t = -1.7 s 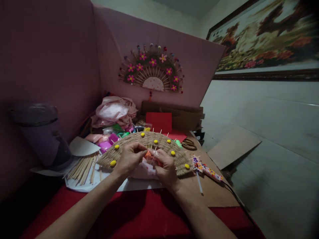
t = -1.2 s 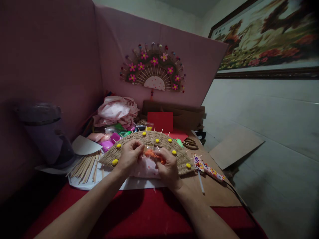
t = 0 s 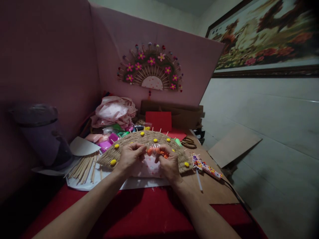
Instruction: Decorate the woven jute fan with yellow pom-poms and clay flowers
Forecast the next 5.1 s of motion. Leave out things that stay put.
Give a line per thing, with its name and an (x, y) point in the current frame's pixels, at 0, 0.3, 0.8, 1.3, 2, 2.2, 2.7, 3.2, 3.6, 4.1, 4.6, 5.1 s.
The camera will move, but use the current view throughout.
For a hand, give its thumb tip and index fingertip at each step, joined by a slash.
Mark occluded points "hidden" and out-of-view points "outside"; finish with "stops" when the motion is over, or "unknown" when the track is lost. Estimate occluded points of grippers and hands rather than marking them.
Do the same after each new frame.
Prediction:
orange clay in clear plastic bag: (155, 152) (154, 152) (155, 152) (155, 150) (155, 152) (155, 152) (154, 153) (151, 152) (150, 153) (147, 156) (154, 150) (157, 152)
left hand: (149, 145)/(145, 151) (149, 146)/(146, 152) (153, 151)/(150, 151) (147, 149)/(141, 145) (147, 149)/(143, 146) (147, 147)/(146, 146) (150, 150)/(148, 150) (150, 145)/(149, 150) (149, 145)/(148, 151) (146, 142)/(144, 154) (151, 147)/(148, 144) (153, 149)/(146, 146)
right hand: (156, 151)/(156, 153) (154, 153)/(152, 150) (158, 155)/(153, 153) (158, 151)/(157, 156) (152, 153)/(153, 154) (154, 152)/(154, 153) (154, 156)/(150, 151) (154, 158)/(149, 155) (152, 156)/(148, 148) (154, 160)/(146, 156) (155, 152)/(152, 146) (153, 152)/(154, 152)

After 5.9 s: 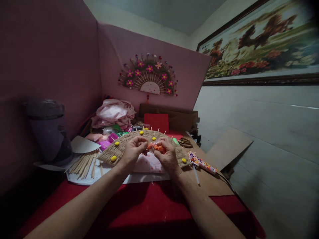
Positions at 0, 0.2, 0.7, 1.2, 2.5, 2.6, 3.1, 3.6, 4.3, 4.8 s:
left hand: (150, 143)/(146, 142) (149, 142)/(145, 141) (152, 146)/(146, 142) (152, 146)/(147, 143) (146, 143)/(140, 141) (146, 142)/(140, 141) (146, 142)/(141, 141) (151, 147)/(146, 143) (151, 145)/(146, 144) (147, 144)/(144, 143)
right hand: (153, 148)/(154, 148) (154, 147)/(154, 146) (151, 151)/(150, 148) (150, 151)/(151, 150) (158, 147)/(160, 143) (157, 146)/(160, 143) (155, 146)/(153, 145) (151, 147)/(149, 143) (151, 147)/(151, 147) (156, 145)/(153, 145)

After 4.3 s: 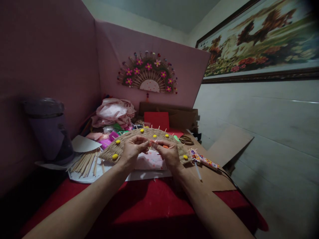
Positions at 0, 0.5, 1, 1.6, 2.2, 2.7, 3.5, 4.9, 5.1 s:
right hand: (152, 143)/(152, 144) (157, 142)/(154, 142) (157, 146)/(154, 145) (153, 147)/(150, 145) (156, 147)/(150, 145) (155, 148)/(146, 147) (156, 149)/(149, 152) (153, 145)/(153, 149) (154, 145)/(154, 148)

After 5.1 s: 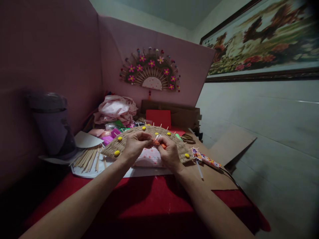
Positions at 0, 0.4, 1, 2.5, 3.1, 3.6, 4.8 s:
left hand: (156, 140)/(151, 138) (155, 138)/(149, 137) (156, 139)/(151, 138) (151, 136)/(146, 142) (150, 137)/(145, 142) (148, 138)/(144, 141) (150, 142)/(148, 147)
right hand: (156, 142)/(156, 145) (158, 141)/(159, 144) (154, 142)/(156, 145) (161, 140)/(158, 133) (165, 134)/(164, 137) (165, 143)/(166, 137) (156, 145)/(153, 135)

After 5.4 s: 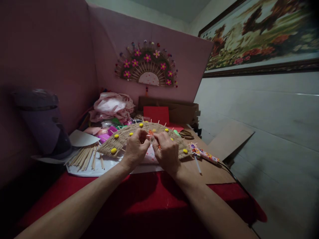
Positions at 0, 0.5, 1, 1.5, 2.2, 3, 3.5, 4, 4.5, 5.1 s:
left hand: (150, 139)/(149, 138) (148, 137)/(149, 137) (152, 138)/(150, 134) (149, 136)/(150, 137) (149, 136)/(153, 132) (150, 140)/(153, 140) (151, 136)/(148, 137) (151, 140)/(152, 131) (148, 138)/(145, 128) (148, 136)/(143, 129)

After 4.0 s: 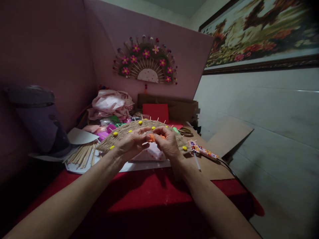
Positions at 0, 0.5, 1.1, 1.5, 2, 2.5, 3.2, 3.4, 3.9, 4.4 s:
left hand: (149, 137)/(150, 128) (147, 135)/(144, 126) (147, 133)/(142, 127) (143, 135)/(144, 126) (151, 134)/(146, 131) (155, 138)/(152, 140) (154, 134)/(154, 136) (152, 131)/(151, 136) (150, 130)/(149, 130) (153, 132)/(150, 134)
right hand: (152, 133)/(153, 133) (151, 134)/(153, 134) (156, 134)/(153, 131) (149, 137)/(147, 134) (152, 137)/(153, 136) (153, 137)/(154, 135) (155, 133)/(156, 131) (156, 134)/(157, 130) (154, 138)/(155, 135) (157, 135)/(157, 134)

